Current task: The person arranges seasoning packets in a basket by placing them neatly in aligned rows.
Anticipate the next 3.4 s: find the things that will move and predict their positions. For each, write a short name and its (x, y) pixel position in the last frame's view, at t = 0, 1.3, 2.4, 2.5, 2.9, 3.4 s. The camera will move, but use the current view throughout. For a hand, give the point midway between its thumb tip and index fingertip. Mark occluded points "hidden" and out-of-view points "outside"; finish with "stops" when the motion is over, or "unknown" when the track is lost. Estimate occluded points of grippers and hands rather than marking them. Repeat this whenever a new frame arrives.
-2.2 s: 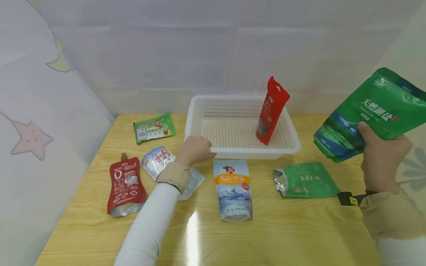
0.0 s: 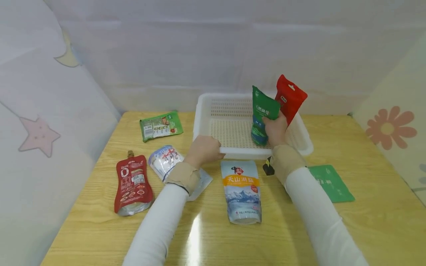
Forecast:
right hand: (272, 111) (274, 130) (274, 132) (275, 134) (284, 139) (322, 153)

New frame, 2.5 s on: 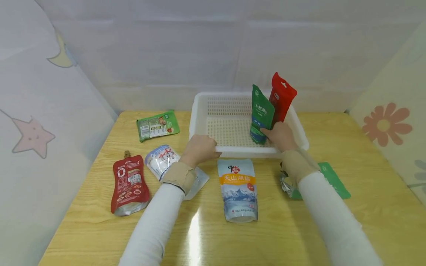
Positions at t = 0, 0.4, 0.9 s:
right hand: (271, 133) (280, 138) (317, 150)

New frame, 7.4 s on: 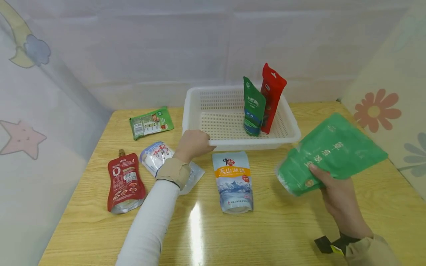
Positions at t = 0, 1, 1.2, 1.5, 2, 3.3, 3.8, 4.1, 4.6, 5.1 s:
light green seasoning pouch: (329, 155) (264, 99) (247, 97) (232, 101) (232, 109) (236, 108) stops
right hand: (321, 160) (263, 112) (250, 109) (239, 111) (240, 112) (244, 127) (246, 127) stops

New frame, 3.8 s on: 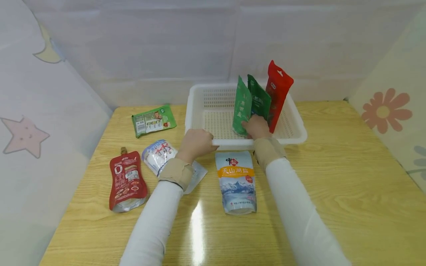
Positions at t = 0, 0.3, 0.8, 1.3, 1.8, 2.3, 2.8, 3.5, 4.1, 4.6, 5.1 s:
right hand: (250, 126) (250, 126) (251, 127) (252, 126) (254, 134) (261, 134) (259, 151) (254, 175) (250, 174) (251, 174) (242, 180)

